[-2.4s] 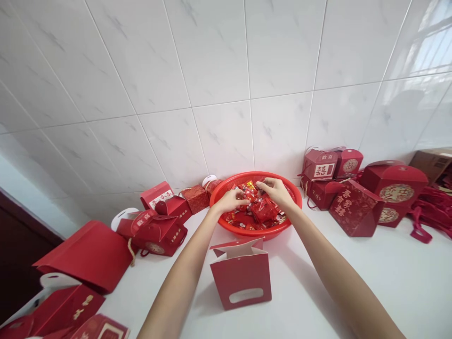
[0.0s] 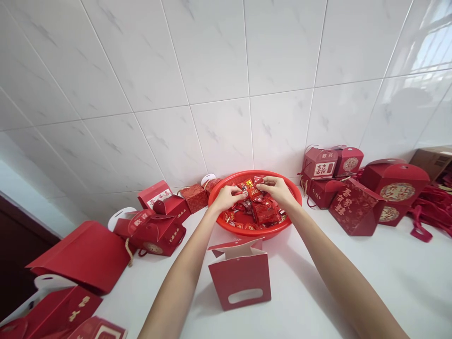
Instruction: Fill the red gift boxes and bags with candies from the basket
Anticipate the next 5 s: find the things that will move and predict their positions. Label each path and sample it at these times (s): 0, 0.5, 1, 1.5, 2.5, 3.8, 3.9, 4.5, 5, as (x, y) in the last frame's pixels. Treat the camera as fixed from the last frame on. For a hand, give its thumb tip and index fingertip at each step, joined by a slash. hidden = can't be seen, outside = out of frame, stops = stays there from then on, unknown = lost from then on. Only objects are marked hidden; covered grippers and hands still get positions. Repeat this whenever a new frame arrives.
red gift bag with oval window: (240, 277) (240, 277) (240, 277) (240, 277) (242, 268) (238, 256) (239, 256) (239, 258) (239, 254)
small red wrapped candy: hidden (241, 194) (233, 197) (224, 270) (226, 228) (240, 238) hidden hidden hidden
red and white candy packet: (259, 181) (259, 180) (257, 173) (256, 175) (251, 185) (233, 205) (232, 208) (232, 217) hidden
left hand: (250, 195)/(243, 199) (243, 195)/(241, 200) (240, 203)/(234, 206) (220, 275)/(216, 282) (230, 233)/(231, 232) (226, 243)/(236, 222) (227, 245)/(236, 222) (227, 245)/(238, 224) (229, 238)/(238, 224)
right hand: (255, 186)/(259, 187) (254, 184)/(259, 186) (253, 178)/(254, 178) (257, 187)/(256, 185) (249, 200)/(250, 196) (236, 217)/(232, 221) (233, 219)/(230, 222) (232, 225)/(229, 227) (241, 206)/(241, 206)

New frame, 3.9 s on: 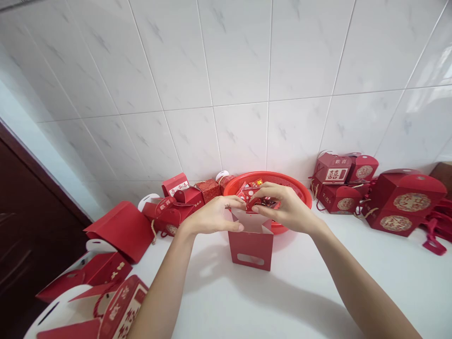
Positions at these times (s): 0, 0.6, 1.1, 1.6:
left hand: (245, 229)/(251, 212) (245, 229)/(254, 214) (247, 224)/(254, 214) (241, 220)/(249, 222)
right hand: (253, 207)/(249, 210) (252, 212)/(248, 214) (261, 196)/(259, 197) (256, 215)/(259, 220)

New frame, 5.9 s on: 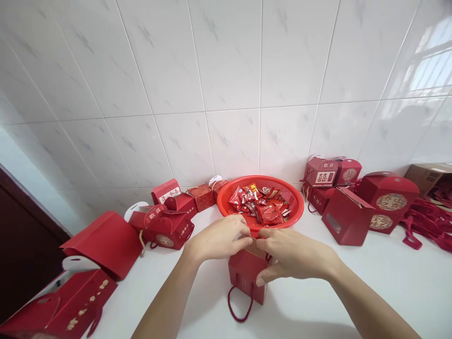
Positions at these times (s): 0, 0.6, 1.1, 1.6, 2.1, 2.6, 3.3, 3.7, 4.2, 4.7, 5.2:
red gift box with white lining and cord handle: (249, 273) (255, 276) (259, 287) (262, 286) (266, 277) stops
left hand: (252, 238)/(247, 251) (248, 264)/(255, 251) (236, 305)/(257, 264) (237, 294)/(254, 266) (241, 267)/(249, 249) (255, 216)/(245, 230) (251, 220)/(243, 230) (249, 220)/(243, 232) (249, 220)/(245, 234) (256, 229)/(259, 234) (252, 232)/(256, 234)
right hand: (255, 286)/(265, 265) (275, 253)/(279, 260) (284, 269)/(283, 252) (285, 276)/(286, 259) (283, 237)/(291, 234) (272, 226)/(269, 230) (271, 230)/(258, 233) (270, 233)/(263, 237) (267, 230)/(263, 237) stops

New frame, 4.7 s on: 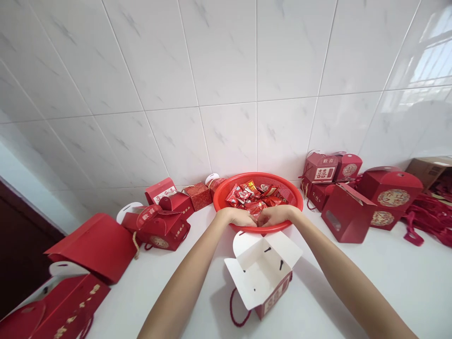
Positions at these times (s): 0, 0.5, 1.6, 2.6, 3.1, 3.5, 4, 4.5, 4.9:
right hand: (263, 231)/(262, 236) (264, 230)/(262, 233) (267, 209)/(260, 209) (262, 221)/(265, 218) (258, 195)/(257, 197) (260, 202)/(260, 205) (269, 200)/(266, 200) (267, 225)/(265, 214) (267, 219)/(266, 213)

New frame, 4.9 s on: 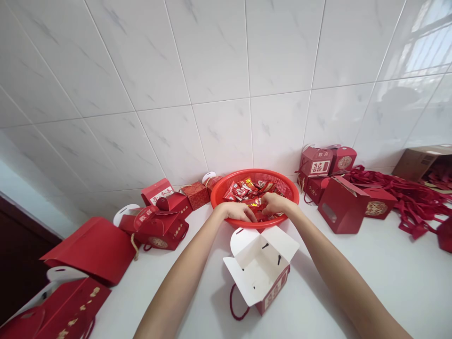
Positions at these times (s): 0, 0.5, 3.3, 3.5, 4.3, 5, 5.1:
left hand: (250, 227)/(256, 227) (249, 225)/(259, 226) (252, 210)/(256, 206) (253, 208)/(254, 201) (251, 208)/(255, 208) (249, 204)/(254, 191) (248, 204)/(254, 190)
right hand: (265, 214)/(263, 209) (265, 199)/(263, 197) unknown

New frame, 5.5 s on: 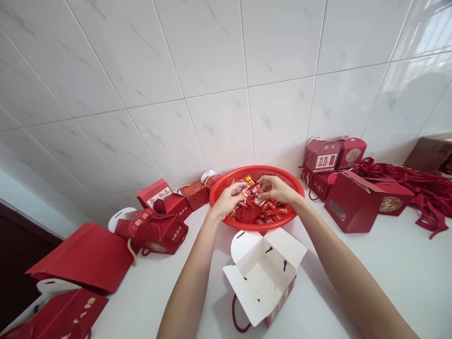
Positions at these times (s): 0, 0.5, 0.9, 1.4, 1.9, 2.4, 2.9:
right hand: (257, 198)/(259, 188) (269, 194)/(268, 190) (264, 204)/(251, 195) (255, 199)/(255, 196) (257, 209)/(260, 205) (251, 222)/(252, 216) (251, 203)/(249, 201)

